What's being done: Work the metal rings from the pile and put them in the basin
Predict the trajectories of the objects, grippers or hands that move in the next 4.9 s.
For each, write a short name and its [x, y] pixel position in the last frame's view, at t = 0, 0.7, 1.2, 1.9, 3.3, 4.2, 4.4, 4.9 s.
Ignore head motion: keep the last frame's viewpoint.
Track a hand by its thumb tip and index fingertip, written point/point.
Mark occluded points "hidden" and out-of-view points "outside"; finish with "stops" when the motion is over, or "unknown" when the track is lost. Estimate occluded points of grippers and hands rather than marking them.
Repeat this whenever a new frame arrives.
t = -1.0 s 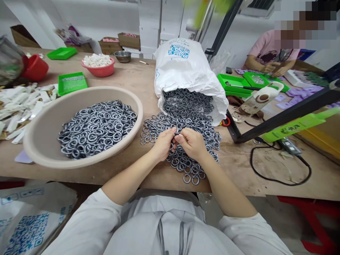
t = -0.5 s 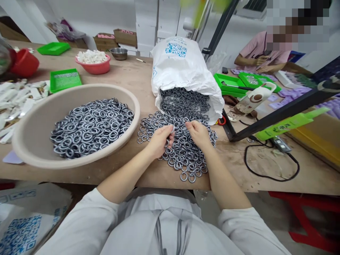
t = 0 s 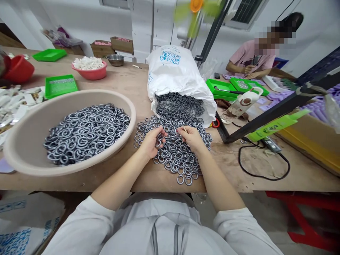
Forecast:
small white-handled trimming knife: [180, 130] [177, 132] [173, 137] [177, 134] [175, 135] [176, 130] [181, 127] [182, 129]
grey metal ring: [178, 132] [172, 131] [169, 134] [157, 130] hidden hidden hidden hidden
left hand: [165, 126]/[164, 132] [175, 130]/[170, 137] [172, 128]/[165, 137] [159, 124]/[162, 125] [173, 130]/[168, 136] [123, 115]/[113, 107] [154, 125]/[153, 119] [178, 129]/[173, 137]
right hand: [176, 129]/[177, 134] [170, 131]/[170, 134] [166, 136]/[174, 144] [172, 135]/[176, 139] [172, 136]/[174, 143] [172, 131]/[175, 132] [175, 126]/[177, 131] [176, 128]/[173, 128]

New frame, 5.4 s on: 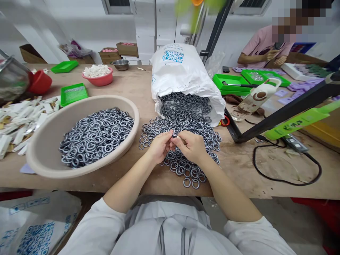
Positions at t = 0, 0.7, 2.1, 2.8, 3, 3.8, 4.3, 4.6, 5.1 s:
small white-handled trimming knife: [177, 137] [177, 136] [177, 131] [180, 132] [174, 138] [177, 134] [174, 138] [187, 127] [182, 132]
grey metal ring: [173, 135] [161, 131] hidden hidden hidden hidden hidden hidden hidden
grey metal ring: hidden hidden [173, 134] [164, 133] [159, 130] hidden hidden hidden hidden
grey metal ring: hidden hidden hidden hidden hidden [172, 132] [170, 137] [174, 139] [159, 139]
left hand: [176, 129]/[172, 140] [164, 129]/[167, 124] [174, 132]/[171, 141] [168, 128]/[167, 137] [162, 125]/[164, 125] [174, 131]/[170, 141] [172, 131]/[167, 140] [176, 134]/[172, 143] [163, 131]/[167, 132]
right hand: [173, 138]/[181, 146] [175, 138]/[177, 138] [175, 133]/[173, 135] [176, 131]/[181, 138] [172, 140]/[174, 140] [170, 135]/[171, 132] [170, 139]/[175, 146] [182, 128]/[186, 136] [175, 134]/[178, 138]

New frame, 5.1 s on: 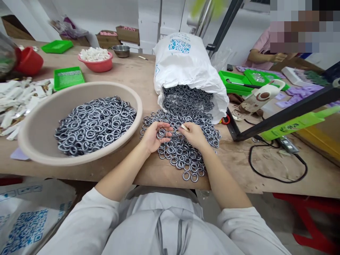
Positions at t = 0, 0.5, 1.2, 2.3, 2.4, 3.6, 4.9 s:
small white-handled trimming knife: [184, 127] [182, 130] [175, 132] [183, 127] [182, 125] [177, 130] [178, 131]
grey metal ring: hidden [176, 129] [172, 130] [161, 131] hidden hidden hidden
grey metal ring: hidden hidden hidden hidden [174, 127] [163, 122] hidden
left hand: [165, 124]/[170, 126] [179, 127]/[173, 133] [176, 123]/[172, 132] [166, 120]/[167, 125] [173, 122]/[170, 129] [168, 120]/[169, 118] [177, 123]/[171, 133]
right hand: [177, 129]/[179, 133] [173, 133]/[176, 128] [172, 134]/[174, 139] [175, 129]/[179, 132] [176, 126]/[179, 131] [172, 133]/[175, 132] [175, 132]/[176, 137]

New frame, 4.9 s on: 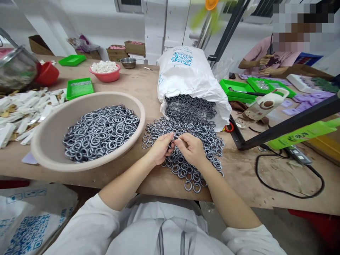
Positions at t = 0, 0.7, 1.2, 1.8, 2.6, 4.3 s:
grey metal ring: [175, 137] [170, 134] [163, 137] hidden hidden hidden
left hand: [178, 132]/[173, 141] [175, 131]/[174, 135] [169, 128]/[166, 133] [182, 137]/[177, 142] [179, 136]/[173, 141] [121, 128]/[116, 127]
right hand: [177, 139]/[177, 144] [180, 136]/[184, 136] [179, 138]/[182, 141] [175, 142]/[178, 135] [175, 143]/[184, 149] unknown

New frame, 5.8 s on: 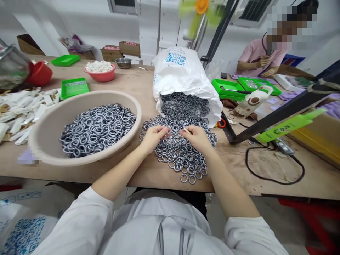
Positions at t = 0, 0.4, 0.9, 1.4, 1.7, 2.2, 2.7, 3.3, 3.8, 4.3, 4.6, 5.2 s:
small white-handled trimming knife: [185, 130] [179, 137] [182, 133] [175, 139] [176, 136] [178, 136] [180, 132] [181, 133] [176, 136] [187, 131] [181, 138] [178, 135]
grey metal ring: [168, 130] [172, 134] [174, 135] [171, 135] [171, 136] [165, 131] hidden hidden hidden hidden hidden hidden
grey metal ring: hidden hidden hidden hidden hidden hidden hidden [172, 132] [171, 134] [172, 134] [164, 135] hidden
left hand: [173, 129]/[171, 133] [173, 133]/[168, 138] [175, 132]/[173, 140] [174, 131]/[169, 138] [176, 134]/[171, 142] [166, 126]/[167, 128] [168, 127]/[166, 132] [174, 129]/[172, 138] [173, 129]/[168, 137] [175, 132]/[173, 139] [165, 130]/[168, 130] [174, 130]/[172, 139]
right hand: [178, 131]/[183, 137] [168, 140]/[168, 133] [175, 133]/[175, 135] [170, 140]/[173, 144] [176, 133]/[179, 142] [175, 138]/[177, 138] [176, 133]/[176, 136] [173, 133]/[174, 133] [172, 136]/[173, 141] [181, 131]/[184, 135] [177, 139]/[180, 140] [172, 133]/[170, 132]

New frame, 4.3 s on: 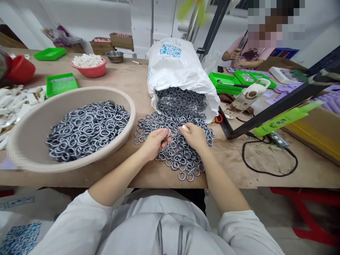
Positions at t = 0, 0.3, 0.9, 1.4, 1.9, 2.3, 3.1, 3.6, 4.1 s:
small white-handled trimming knife: [185, 127] [178, 135] [176, 132] [168, 136] [188, 126] [174, 123] [176, 127] [167, 136] [174, 130]
grey metal ring: [168, 132] [160, 133] hidden hidden hidden hidden hidden hidden hidden
grey metal ring: hidden hidden [170, 130] [165, 132] [163, 128] hidden hidden hidden hidden
left hand: [172, 130]/[170, 137] [162, 128]/[164, 127] [170, 128]/[169, 137] [168, 125]/[164, 135] [161, 122]/[161, 130] [133, 124]/[131, 116] [170, 129]/[167, 137] [167, 126]/[164, 135] [171, 133]/[167, 142]
right hand: [178, 128]/[182, 132] [174, 136]/[177, 137] [168, 131]/[167, 130] [165, 137]/[168, 140] [183, 125]/[185, 128] [173, 124]/[174, 123] [171, 129]/[170, 131] [164, 136]/[167, 142] [172, 129]/[176, 139]

